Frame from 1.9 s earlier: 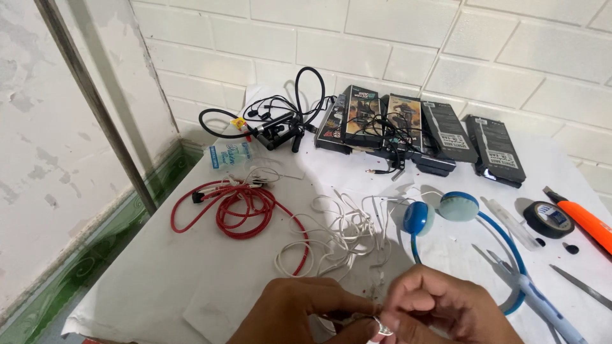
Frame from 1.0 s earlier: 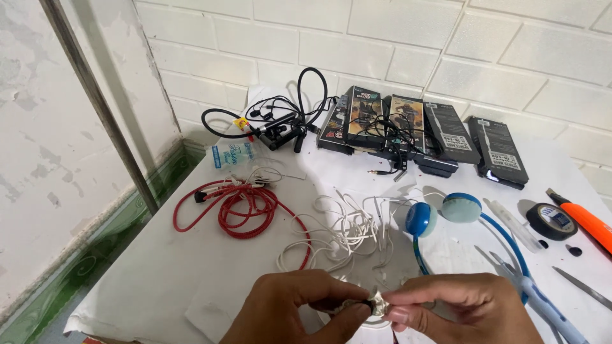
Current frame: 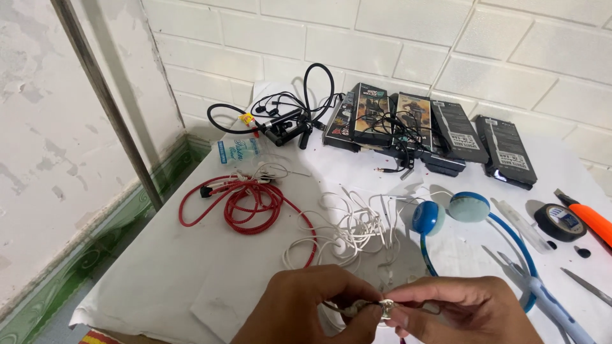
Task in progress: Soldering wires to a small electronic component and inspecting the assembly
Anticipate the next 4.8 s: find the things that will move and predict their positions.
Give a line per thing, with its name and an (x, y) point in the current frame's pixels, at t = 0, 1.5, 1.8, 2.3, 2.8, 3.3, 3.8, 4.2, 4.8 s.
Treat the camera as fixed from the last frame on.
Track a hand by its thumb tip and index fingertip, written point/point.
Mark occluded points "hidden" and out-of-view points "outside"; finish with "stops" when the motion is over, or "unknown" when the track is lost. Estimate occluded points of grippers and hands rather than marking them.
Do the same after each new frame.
white headset cable with inline volume control: (380, 310) (415, 235) (413, 237) (393, 265) (380, 284) (378, 289) stops
small white plastic casing cover: hidden (434, 292) (417, 304) (378, 333) hidden hidden hidden (328, 334) hidden
left hand: (375, 314)/(382, 304) (418, 314)/(417, 301) (430, 311)/(431, 299) outside/(393, 318) outside/(349, 340) outside outside/(328, 334) (316, 339)/(335, 297) outside/(344, 320)
right hand: (390, 318)/(380, 300) (439, 250)/(424, 232) (438, 250)/(422, 233) (417, 274)/(402, 259) (401, 294)/(390, 273) (398, 299)/(387, 279) stops

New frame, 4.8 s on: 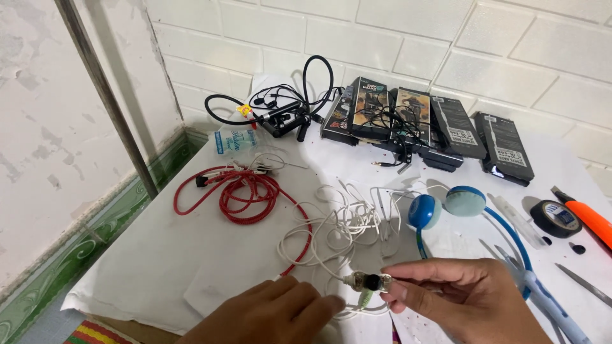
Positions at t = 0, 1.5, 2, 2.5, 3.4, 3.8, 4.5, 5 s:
small white plastic casing cover: hidden (327, 328) (348, 312) (378, 289) (379, 284) stops
left hand: (326, 337)/(338, 311) (307, 303)/(303, 310) (324, 328)/(332, 306) (364, 309)/(372, 284) (367, 294)/(378, 279) (383, 323)/(397, 264) (377, 311)/(371, 277) (376, 301)/(370, 278)
right hand: (392, 293)/(381, 271) (393, 293)/(381, 271) (392, 292)/(383, 271) (392, 295)/(380, 274) (401, 291)/(385, 269) (398, 295)/(391, 284) (395, 301)/(385, 277) (393, 305)/(391, 280)

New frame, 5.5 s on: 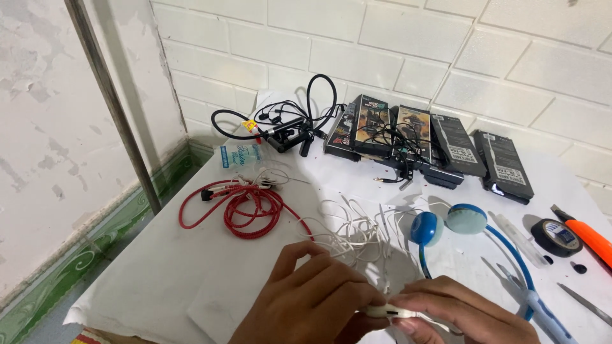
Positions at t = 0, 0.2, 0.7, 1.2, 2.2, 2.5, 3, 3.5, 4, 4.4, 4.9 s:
white headset cable with inline volume control: (387, 312) (388, 315) (389, 315) (390, 314) (381, 319) (379, 313) (413, 259) (409, 248) (379, 295) stops
small white plastic casing cover: (386, 309) (387, 311) (389, 311) (386, 313) (381, 316) (379, 310) (413, 258) (409, 247) (379, 291) (377, 296) (378, 297)
left hand: (384, 304)/(371, 302) (380, 302)/(372, 308) (386, 312)/(368, 305) (392, 326)/(378, 309) (375, 334)/(375, 312) (368, 316)/(370, 297) (339, 278)/(348, 249) (345, 287)/(352, 253) (353, 298)/(358, 280) (352, 300)/(355, 289) (352, 301)/(355, 288)
right hand: (394, 320)/(389, 305) (398, 316)/(389, 307) (381, 326)/(384, 302) (389, 318)/(388, 315) (385, 329)/(379, 314) (390, 324)/(386, 306) (434, 269)/(418, 267) (422, 266)/(414, 272) (387, 313)/(385, 293) stops

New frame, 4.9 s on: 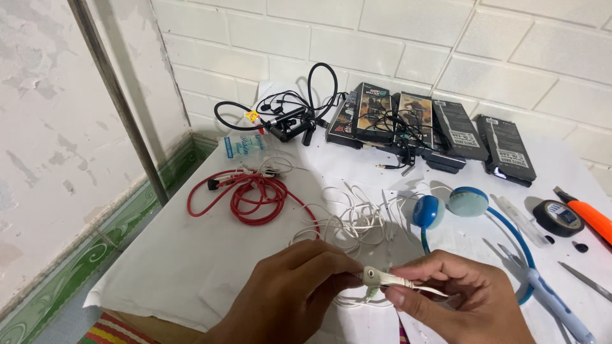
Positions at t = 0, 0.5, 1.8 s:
white headset cable with inline volume control: (381, 278) (385, 291) (469, 167)
small white plastic casing cover: (381, 277) (385, 290) (469, 167)
left hand: (355, 280)/(357, 268) (354, 287)/(361, 284) (350, 276)/(363, 260)
right hand: (389, 296)/(389, 279) (384, 302)/(379, 279) (478, 172)/(456, 182)

